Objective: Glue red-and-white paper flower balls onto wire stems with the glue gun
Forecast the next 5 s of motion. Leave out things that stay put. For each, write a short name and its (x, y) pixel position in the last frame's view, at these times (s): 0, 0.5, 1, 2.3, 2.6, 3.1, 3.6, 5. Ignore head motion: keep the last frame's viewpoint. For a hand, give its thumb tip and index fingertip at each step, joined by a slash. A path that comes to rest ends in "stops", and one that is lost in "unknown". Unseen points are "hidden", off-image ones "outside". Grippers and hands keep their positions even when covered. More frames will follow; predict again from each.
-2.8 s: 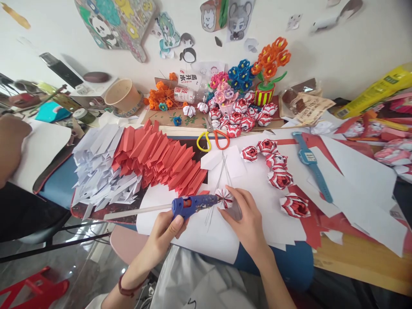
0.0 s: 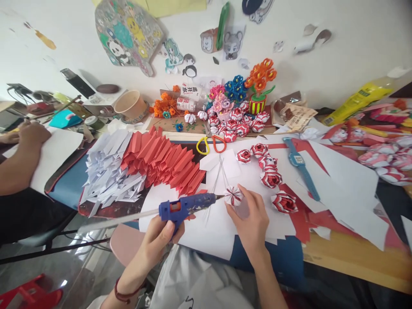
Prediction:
blue hot glue gun: (185, 207) (248, 214) (239, 214) stops
red-and-white paper flower ball: (233, 196) (257, 212) (289, 236) (258, 196) (251, 187) (255, 183) (257, 193) (253, 194)
thin wire stem: hidden hidden hidden (201, 156) (194, 159) (192, 157) (170, 233) (205, 245)
left hand: (171, 218)/(188, 222) (234, 213)/(232, 196) (215, 187)/(214, 187) (196, 160)/(198, 154) (201, 175)/(211, 178) (191, 149)/(193, 153) (211, 219)/(229, 213) (235, 221)/(251, 213)

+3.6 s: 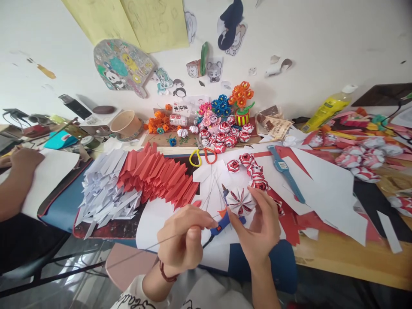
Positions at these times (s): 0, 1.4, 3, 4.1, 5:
red-and-white paper flower ball: (241, 202) (237, 203) (234, 210) (231, 210) (241, 163)
thin wire stem: (161, 243) (192, 252) (163, 255) (176, 226) (212, 116)
left hand: (195, 228)/(211, 222) (218, 229)/(229, 221) (203, 227)/(218, 227) (207, 217)/(216, 215) (240, 141)/(231, 155)
right hand: (232, 206)/(251, 190) (232, 209)/(249, 194) (228, 217)/(240, 197) (225, 221)/(241, 196) (241, 174)/(242, 148)

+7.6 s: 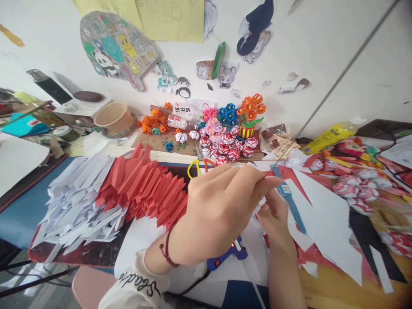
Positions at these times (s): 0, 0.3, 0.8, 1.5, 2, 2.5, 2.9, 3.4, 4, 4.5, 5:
red-and-white paper flower ball: (260, 204) (262, 204) (262, 201) (285, 183) (306, 192) (333, 217) (314, 211) (298, 193) (342, 186) (335, 191) (355, 205)
thin wire stem: (332, 91) (330, 84) (366, 90) (366, 59) outside hidden outside outside outside hidden hidden
left hand: (280, 180)/(257, 192) (284, 182)/(264, 188) (276, 180)/(264, 184) (268, 207)/(252, 196) (256, 212)/(249, 215) (261, 225)/(256, 222) (292, 230)/(281, 228) (241, 185)/(242, 199) (239, 215)/(232, 204) (240, 222)/(244, 218) unknown
right hand: (261, 205)/(250, 182) (263, 203)/(251, 180) (254, 206)/(254, 179) (289, 194)/(296, 169) (311, 205)/(320, 183) (356, 235)/(346, 199) (331, 231)/(331, 201) (305, 204)/(311, 183) (353, 201)/(367, 172) (324, 216)/(367, 169) (353, 230)/(379, 182)

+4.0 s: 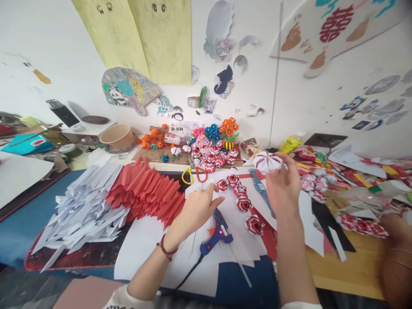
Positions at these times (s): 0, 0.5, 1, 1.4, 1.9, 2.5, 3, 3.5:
red-and-white paper flower ball: (267, 162) (261, 163) (265, 166) (237, 191) (229, 186) (225, 184) (227, 184) hidden
thin wire stem: (276, 82) hidden hidden hidden (279, 199) (264, 192) (235, 139) hidden
left hand: (221, 198)/(216, 193) (222, 202)/(225, 200) (243, 254)/(245, 239) (238, 196)/(231, 181) (242, 195)/(242, 196) (236, 192)/(240, 192) (229, 189)/(221, 169) (208, 173)/(201, 150)
right hand: (270, 168)/(277, 154) (259, 178)/(272, 151) (267, 179)/(274, 155) (251, 201)/(240, 181) (238, 196)/(233, 182) (236, 195)/(231, 181) (235, 189)/(230, 175) (231, 185)/(222, 171)

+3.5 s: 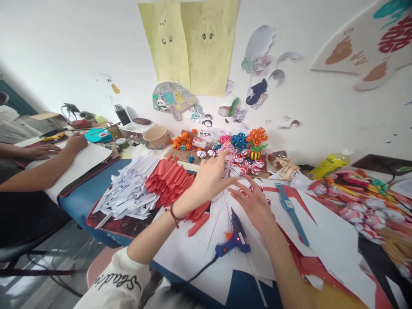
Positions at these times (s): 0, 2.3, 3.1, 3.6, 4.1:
left hand: (235, 176)/(230, 153) (196, 151)/(194, 147) (187, 141)/(187, 145) (236, 218)/(230, 228) (232, 212)/(234, 217)

